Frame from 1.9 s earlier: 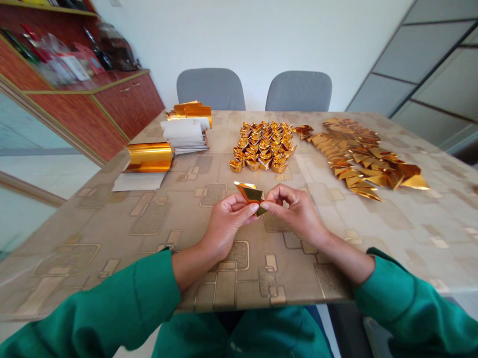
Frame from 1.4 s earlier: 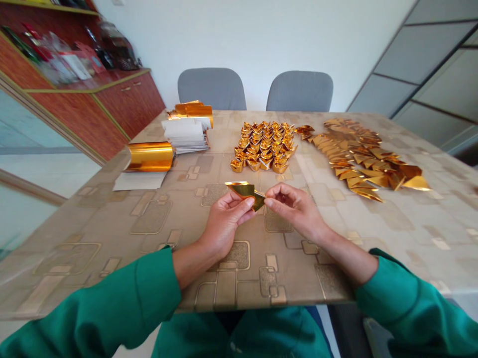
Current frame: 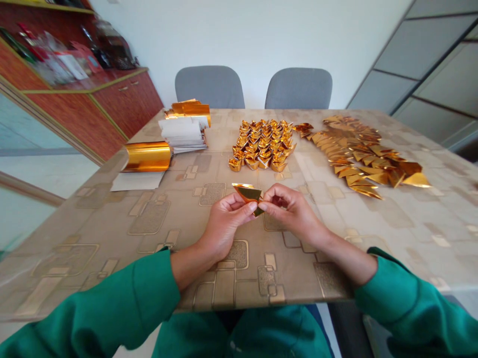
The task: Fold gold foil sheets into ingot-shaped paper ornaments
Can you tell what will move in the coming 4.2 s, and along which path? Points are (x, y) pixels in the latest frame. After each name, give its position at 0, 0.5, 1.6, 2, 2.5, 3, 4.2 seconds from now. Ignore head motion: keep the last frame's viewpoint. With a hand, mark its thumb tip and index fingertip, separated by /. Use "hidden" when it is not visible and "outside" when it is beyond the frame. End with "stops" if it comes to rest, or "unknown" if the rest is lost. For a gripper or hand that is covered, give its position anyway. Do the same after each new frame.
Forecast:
left hand: (260, 203)/(255, 200) (259, 202)/(253, 199) (254, 198)/(249, 198) (255, 199)/(249, 198) (255, 199)/(234, 206) (255, 200)/(235, 207) (252, 200)/(258, 195)
right hand: (259, 204)/(268, 209) (257, 203)/(269, 207) (255, 205)/(268, 211) (260, 199)/(268, 211) (260, 199)/(269, 212) (252, 209)/(262, 214) (268, 196)/(270, 205)

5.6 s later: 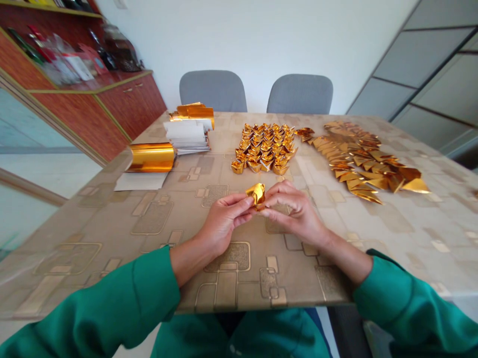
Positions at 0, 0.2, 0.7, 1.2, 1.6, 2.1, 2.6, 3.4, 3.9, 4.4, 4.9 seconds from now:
left hand: (257, 200)/(252, 200) (258, 199)/(252, 199) (257, 200)/(249, 202) (259, 201)/(252, 202) (261, 203)/(253, 205) (262, 202)/(259, 202) (262, 204)/(259, 205) (266, 207)/(262, 208) (255, 199)/(251, 199) (260, 202)/(258, 200) (264, 205)/(260, 206)
right hand: (261, 212)/(261, 212) (262, 209)/(261, 209) (257, 218)/(256, 217) (259, 208)/(260, 213) (260, 206)/(261, 212) (264, 202)/(267, 208) (260, 203)/(263, 210) (262, 204)/(265, 203) (259, 206)/(264, 203) (263, 203)/(270, 205) (260, 205)/(271, 210)

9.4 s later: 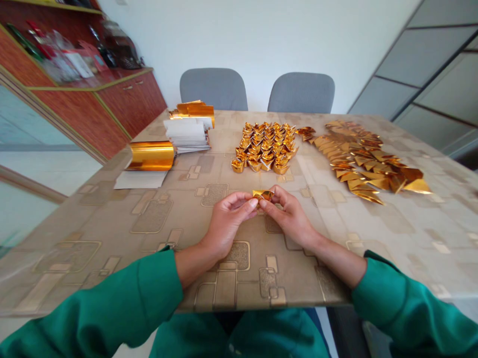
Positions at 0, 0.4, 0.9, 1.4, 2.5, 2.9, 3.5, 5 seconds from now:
folded gold foil piece: (262, 196) (262, 208) (265, 213) (255, 194) (255, 201) (258, 206) (253, 195) (264, 187)
left hand: (262, 201)/(254, 202) (266, 206)/(260, 207) (270, 210)/(258, 209) (258, 201)/(248, 203) (264, 207)/(255, 207) (268, 212)/(257, 214) (258, 202)/(249, 202) (262, 202)/(254, 203)
right hand: (260, 201)/(268, 207) (263, 198)/(267, 206) (259, 202)/(264, 210) (261, 202)/(265, 206) (262, 203)/(266, 209) (260, 202)/(266, 209) (257, 206)/(264, 210) (269, 194)/(273, 198)

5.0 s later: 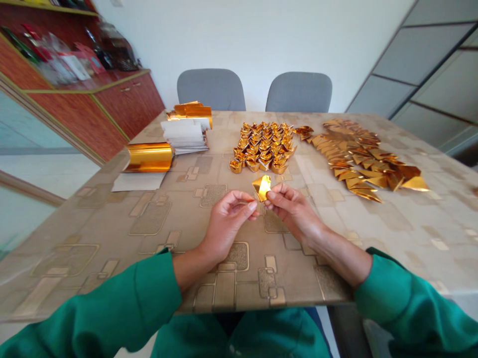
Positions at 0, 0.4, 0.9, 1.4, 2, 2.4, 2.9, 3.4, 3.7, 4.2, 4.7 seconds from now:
folded gold foil piece: (262, 187) (258, 192) (258, 190) (258, 192) (262, 200) (265, 207) (269, 221) (265, 219) (260, 218) (264, 211) (260, 212)
left hand: (260, 202)/(252, 203) (264, 207)/(258, 208) (254, 197)/(249, 198) (254, 198)/(250, 199) (260, 203)/(253, 204) (263, 208)/(256, 208) (267, 217)/(264, 218) (265, 217)/(262, 217) (267, 218)/(260, 217) (261, 214)/(254, 215) (258, 212)/(249, 210)
right hand: (267, 194)/(271, 198) (264, 198)/(269, 202) (265, 194)/(272, 201) (263, 198)/(268, 204) (271, 190)/(263, 202) (269, 207)/(264, 211) (268, 206)/(277, 221) (270, 209)/(283, 220) (273, 209)/(275, 219) (269, 207)/(283, 216) (267, 206)/(279, 215)

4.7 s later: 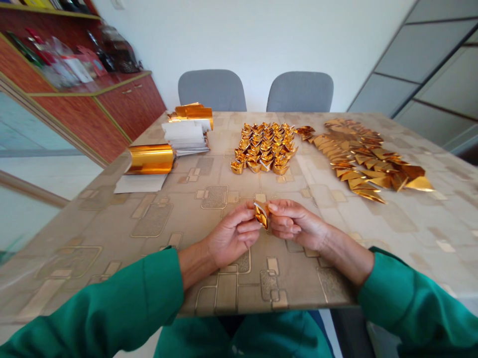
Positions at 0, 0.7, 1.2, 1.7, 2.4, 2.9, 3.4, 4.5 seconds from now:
folded gold foil piece: (261, 214) (259, 211) (263, 206) (293, 177) hidden hidden hidden hidden
left hand: (260, 213)/(251, 212) (263, 210)/(252, 210) (267, 212)/(260, 213) (258, 216)/(255, 206) (250, 224)/(251, 222) (284, 339)/outside outside outside
right hand: (269, 208)/(280, 217) (261, 209)/(263, 211) (263, 210)/(266, 211) (296, 176)/(297, 176) unknown

